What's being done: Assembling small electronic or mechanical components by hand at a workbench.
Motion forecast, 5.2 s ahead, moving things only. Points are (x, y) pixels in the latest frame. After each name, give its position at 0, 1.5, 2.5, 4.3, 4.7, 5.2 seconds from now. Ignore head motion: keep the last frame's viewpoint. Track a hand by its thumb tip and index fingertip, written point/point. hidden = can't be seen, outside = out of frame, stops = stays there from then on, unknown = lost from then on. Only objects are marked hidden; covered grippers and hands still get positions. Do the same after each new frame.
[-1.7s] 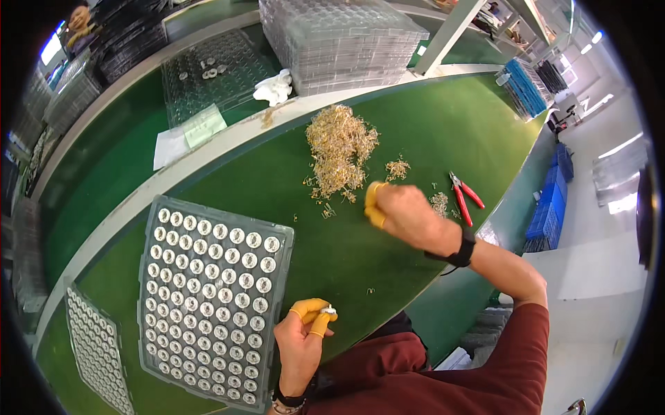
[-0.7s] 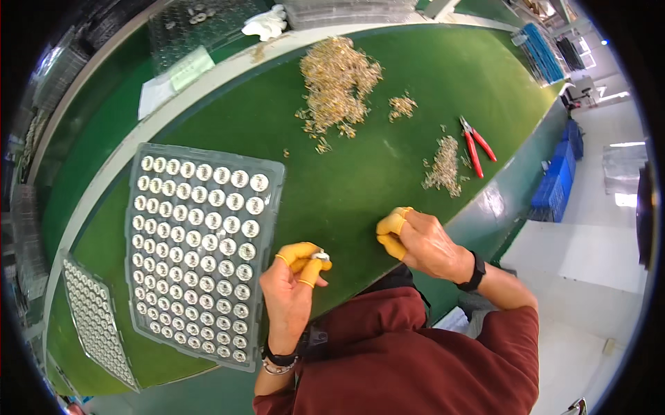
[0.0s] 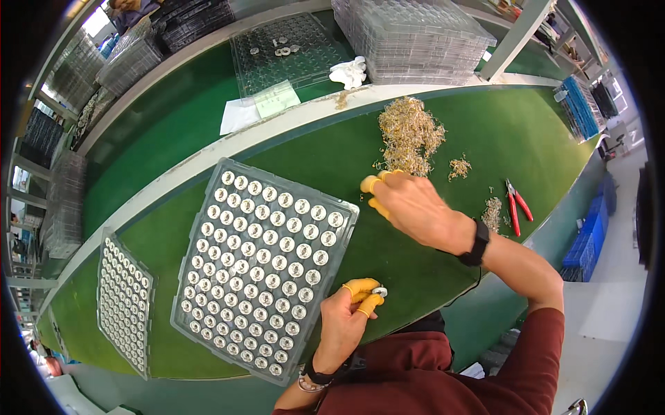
right hand: (380, 202)/(378, 192) (443, 217)/(441, 211) (452, 186)/(456, 180) (435, 229)/(438, 220) (432, 234)/(435, 225) (438, 231)/(444, 224)

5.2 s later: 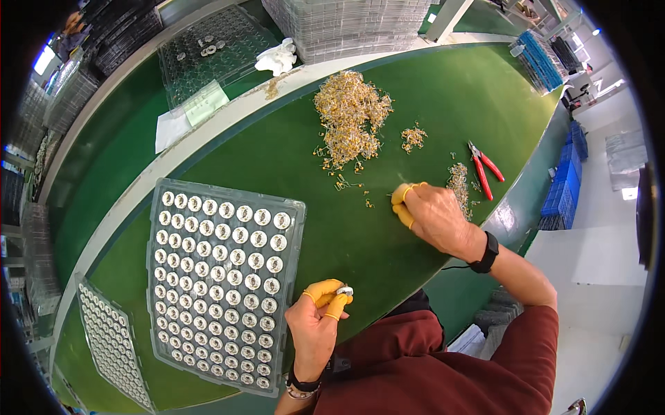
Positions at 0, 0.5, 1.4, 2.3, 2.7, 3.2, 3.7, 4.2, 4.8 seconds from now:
small white round disc: (345, 292) (343, 291) (347, 290) (345, 289) (365, 316) (369, 332) (374, 347) (376, 344) (368, 341)
tiny yellow wire-lead component: (368, 203) (368, 203) hidden hidden (368, 306) (374, 320) (379, 333) (378, 327) (368, 328)
left hand: (341, 295)/(339, 284) (340, 295)/(338, 283) (344, 294)/(340, 283) (341, 292)/(342, 276) (362, 311)/(363, 300) (365, 325)/(364, 320) (372, 337)/(375, 333) (372, 335)/(374, 327) (365, 333)/(360, 330)
right hand: (403, 208)/(408, 199) (422, 181)/(418, 174) (381, 191)/(384, 182) (380, 229)/(380, 218) (376, 304)/(374, 298) (375, 319)/(373, 311) (386, 323)/(380, 325) (382, 322)/(380, 317) (374, 326)/(374, 319)

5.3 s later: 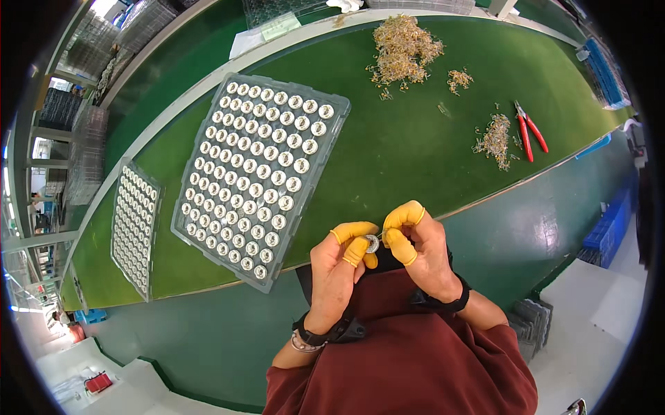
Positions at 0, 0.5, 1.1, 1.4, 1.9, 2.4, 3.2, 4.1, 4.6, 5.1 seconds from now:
small white round disc: (371, 244) (368, 241) (373, 240) (375, 240) (371, 240) (374, 242) (376, 249) (372, 256) (368, 256) (378, 220)
left hand: (362, 238)/(372, 227) (367, 242)/(370, 227) (371, 247)/(366, 229) (374, 246)/(369, 231) (373, 247)/(365, 233) (374, 248)/(367, 236) (374, 251)/(370, 237) (374, 257)/(377, 243) (369, 249)/(376, 246) (377, 222)/(377, 209)
right hand: (387, 232)/(390, 225) (380, 240)/(389, 231) (379, 237)/(391, 227) (378, 236)/(391, 231) (379, 239)/(386, 233) (382, 245)/(386, 234) (383, 251)/(386, 236) (385, 265)/(380, 249) (383, 260)/(377, 248) (386, 237)/(388, 213)

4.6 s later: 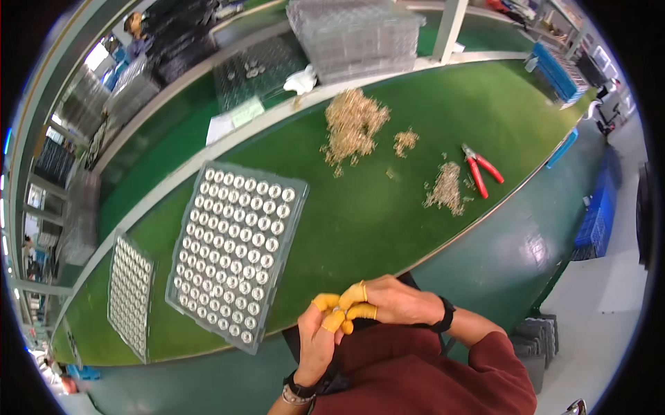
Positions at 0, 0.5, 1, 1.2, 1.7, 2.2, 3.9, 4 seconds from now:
small white round disc: (339, 311) (344, 280) (340, 255) (343, 256) (348, 264) (352, 273) (351, 298) (351, 298)
tiny yellow wire-lead component: hidden hidden hidden hidden (368, 201) (359, 262) (355, 296) (355, 296)
left hand: (339, 306)/(346, 302) (344, 281)/(343, 270) (339, 256)/(341, 247) (341, 258)/(342, 247) (345, 264)/(344, 253) (349, 278)/(346, 266) (351, 303)/(347, 294) (351, 304)/(348, 294)
right hand: (352, 314)/(345, 304) (353, 293)/(351, 273) (371, 170)/(375, 166) (364, 167)/(372, 161) (371, 200)/(372, 199) (365, 258)/(361, 256) (359, 297)/(361, 291) (360, 298)/(362, 291)

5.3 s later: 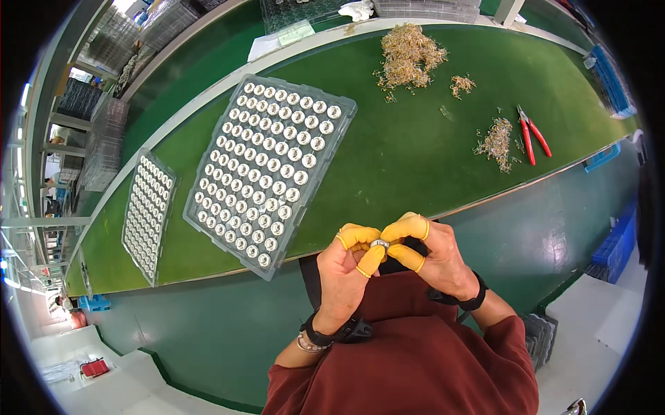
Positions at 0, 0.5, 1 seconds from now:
small white round disc: (380, 244) (386, 256) (387, 259)
left hand: (378, 247)/(378, 235) (389, 257)/(390, 245) (388, 259)/(389, 250)
right hand: (389, 250)/(389, 236) (394, 266)/(391, 249) (399, 261)/(398, 247)

